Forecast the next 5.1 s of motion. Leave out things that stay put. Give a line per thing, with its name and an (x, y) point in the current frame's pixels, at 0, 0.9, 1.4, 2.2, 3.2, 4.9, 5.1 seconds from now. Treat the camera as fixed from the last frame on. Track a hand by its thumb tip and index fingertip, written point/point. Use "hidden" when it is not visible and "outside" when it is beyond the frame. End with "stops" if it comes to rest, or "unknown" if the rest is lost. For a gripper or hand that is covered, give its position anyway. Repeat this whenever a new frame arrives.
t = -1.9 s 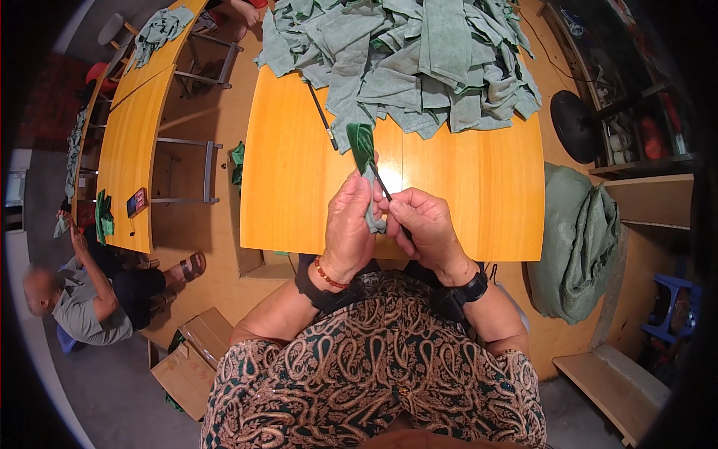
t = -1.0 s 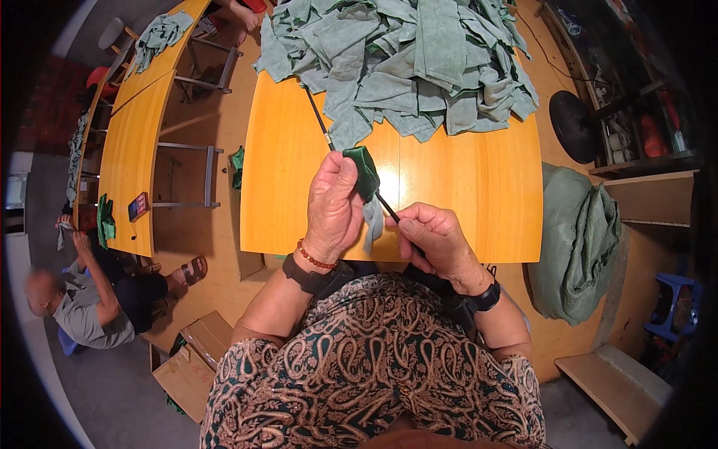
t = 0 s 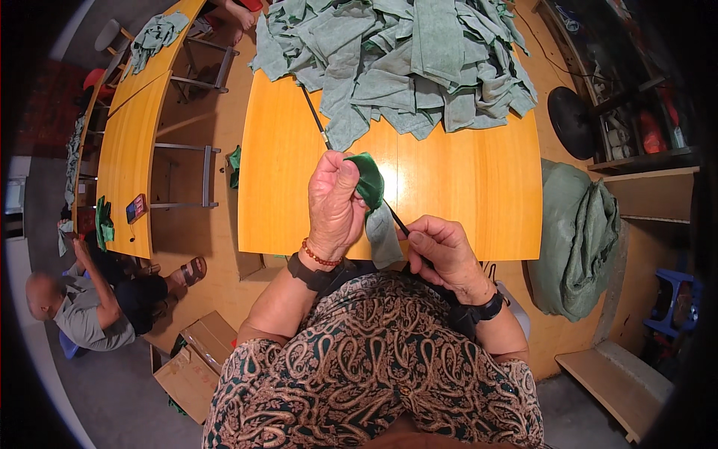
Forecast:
left hand: (349, 163)/(348, 169) (362, 182)/(364, 183) (355, 180)/(344, 185) (358, 191)/(356, 182) (378, 194)/(383, 187) (373, 188)/(380, 174) (380, 196)/(385, 186)
right hand: (414, 234)/(401, 238) (408, 229)/(395, 232) (413, 229)/(400, 232) (414, 234)/(404, 234) (428, 227)/(409, 239) (418, 229)/(407, 238) (415, 229)/(404, 236)

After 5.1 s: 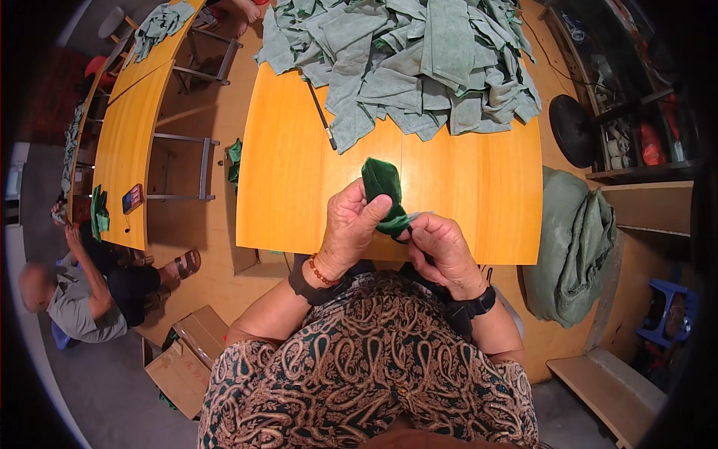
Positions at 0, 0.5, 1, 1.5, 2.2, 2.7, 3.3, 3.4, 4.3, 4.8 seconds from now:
green velvet fabric piece: (388, 202) (388, 203) (380, 203) (384, 207) (383, 213) (382, 214) (380, 215) (381, 214) (354, 185) (365, 202)
thin black stick: (411, 232) (410, 233) (405, 234) (407, 234) (409, 235) (411, 237) (410, 233) (411, 234) (408, 224) (413, 173)
left hand: (384, 195)/(388, 185) (370, 177)/(370, 179) (357, 171)/(363, 170) (367, 188)/(371, 189) (360, 188)/(360, 185) (358, 190)/(355, 184) (360, 187)/(370, 179) (358, 184)/(367, 180) (312, 143)/(322, 149) (338, 141)/(359, 148)
right hand: (417, 230)/(406, 236) (417, 232)/(410, 242) (412, 236)/(402, 243) (413, 235)/(403, 240) (414, 240)/(406, 239) (417, 244)/(409, 241) (415, 239)/(408, 236) (416, 241)/(409, 237) (425, 244)/(419, 243) (412, 206)/(410, 185)

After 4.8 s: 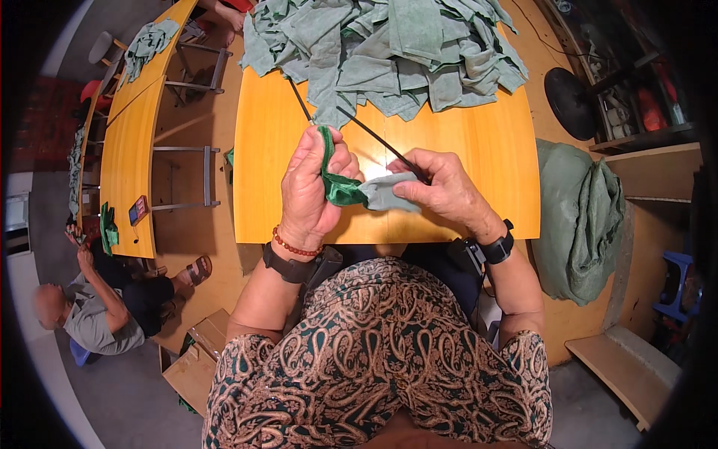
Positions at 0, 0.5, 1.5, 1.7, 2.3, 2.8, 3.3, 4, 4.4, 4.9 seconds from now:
green velvet fabric piece: (350, 190) (376, 178) (369, 175) (369, 174) (361, 170) (351, 190) (362, 194) (374, 186) (353, 186) (350, 182)
thin black stick: (398, 156) (404, 161) (406, 209) (404, 210) (421, 202) (406, 217) (407, 216) (398, 213) (392, 212) (397, 216)
left hand: (315, 132)/(336, 136) (368, 184)/(363, 179) (352, 165)/(352, 157) (357, 160)/(356, 159) (343, 157)/(335, 153) (342, 161)/(334, 156) (347, 168)/(343, 166) (357, 184)/(350, 182) (331, 160)/(327, 159) (340, 161)/(335, 160)
right hand: (401, 190)/(398, 168) (404, 192)/(406, 175) (420, 225)/(405, 210) (416, 224)/(400, 212) (432, 219)/(416, 208) (423, 230)/(405, 221) (419, 226)/(401, 216) (403, 223)/(387, 216) (404, 222)/(387, 213) (414, 234)/(397, 223)

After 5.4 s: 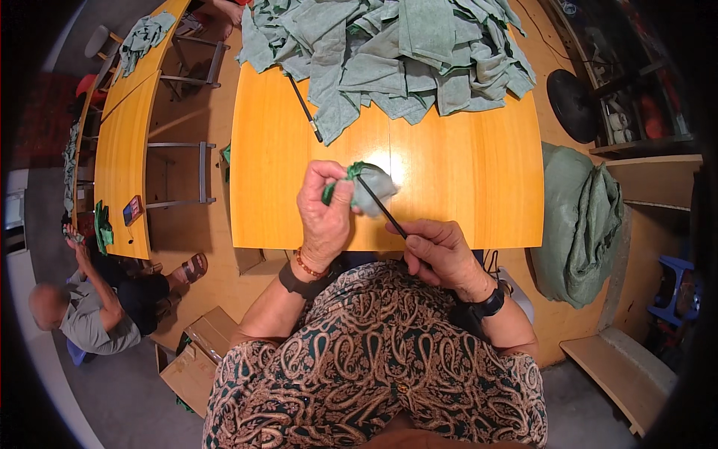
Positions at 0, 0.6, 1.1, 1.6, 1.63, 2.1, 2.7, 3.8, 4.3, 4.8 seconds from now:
green velvet fabric piece: (361, 185) (354, 185) (341, 190) (351, 187) (351, 186) (336, 173) (329, 181) (336, 185) (332, 183) (328, 195)
thin black stick: (396, 226) (395, 222) (376, 226) (381, 220) (381, 220) (372, 210) (378, 215) (375, 209) (371, 215) (385, 221)
left hand: (351, 179)/(346, 176) (343, 174)/(341, 172) (322, 186)/(317, 186) (335, 191)/(329, 189) (335, 190)/(329, 189) (329, 178)/(316, 168) (316, 173)/(315, 171) (331, 187)/(326, 188) (321, 178)/(310, 167) (316, 174)/(313, 163)
right hand: (409, 240)/(390, 229) (410, 237)/(391, 229) (390, 239)/(374, 232) (388, 228)/(372, 224) (386, 227)/(370, 221) (382, 219)/(367, 208) (395, 230)/(379, 223) (385, 219)/(371, 213) (382, 227)/(367, 209) (402, 235)/(386, 226)

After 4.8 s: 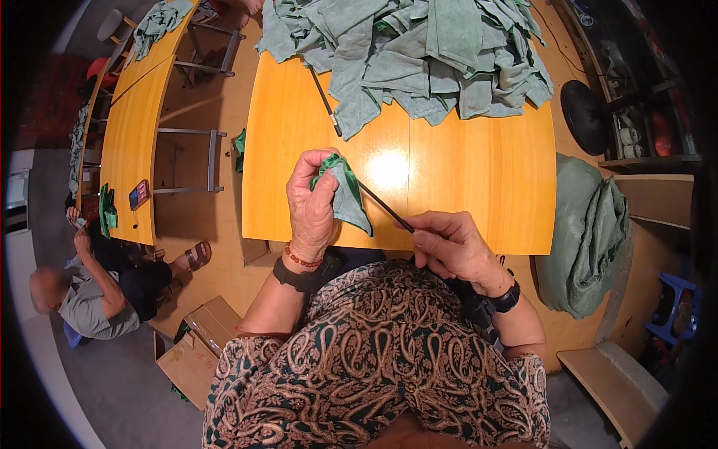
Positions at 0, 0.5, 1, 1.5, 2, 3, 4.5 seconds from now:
green velvet fabric piece: (344, 191) (347, 195) (351, 205) (376, 189) (352, 182) (363, 189) (357, 175)
thin black stick: (401, 220) (399, 220) (400, 223) (396, 220) (414, 212) (418, 217) (406, 224)
left hand: (334, 168)/(331, 157) (340, 171)/(336, 166) (339, 180)/(340, 174) (358, 187)/(350, 183) (337, 169)/(331, 165) (348, 175)/(344, 172) (358, 178)/(354, 175)
right hand: (417, 235)/(400, 225) (413, 233)/(399, 226) (415, 235)/(402, 228) (406, 230)/(387, 220) (426, 230)/(406, 212) (434, 233)/(413, 215) (422, 239)/(404, 224)

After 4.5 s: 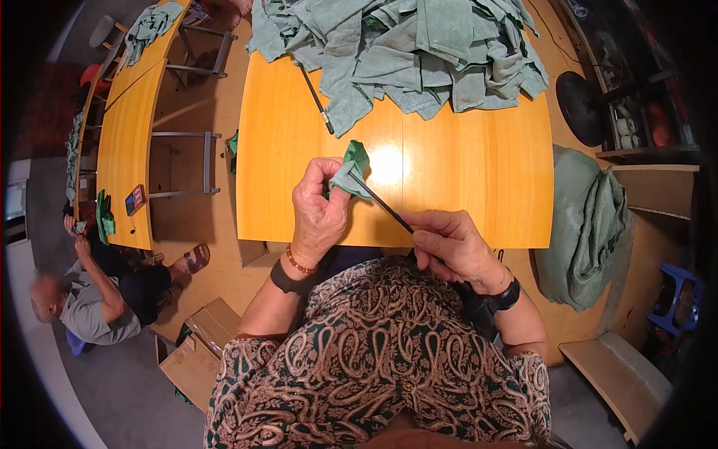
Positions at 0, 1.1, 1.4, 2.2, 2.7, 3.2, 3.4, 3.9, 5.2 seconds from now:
green velvet fabric piece: (351, 173) (350, 165) (354, 172) (358, 166) (354, 166) (358, 169) (361, 165) (377, 168) (362, 180)
thin black stick: (402, 221) (404, 217) (404, 217) (396, 210) (398, 216) (398, 209) (399, 204) (408, 200) (401, 208)
left hand: (352, 176)/(348, 173) (345, 173)/(341, 168) (357, 186)/(353, 181) (364, 179)/(369, 176) (345, 161)/(363, 158) (323, 149)/(368, 148) (328, 143)/(368, 140) (358, 152)/(375, 141) (345, 152)/(363, 152)
right hand: (419, 236)/(400, 221) (421, 233)/(402, 216) (417, 227)/(397, 212) (405, 222)/(393, 216) (412, 223)/(396, 221) (412, 213)/(397, 215) (416, 215)/(401, 217) (413, 202)/(402, 200) (411, 215)/(400, 214)

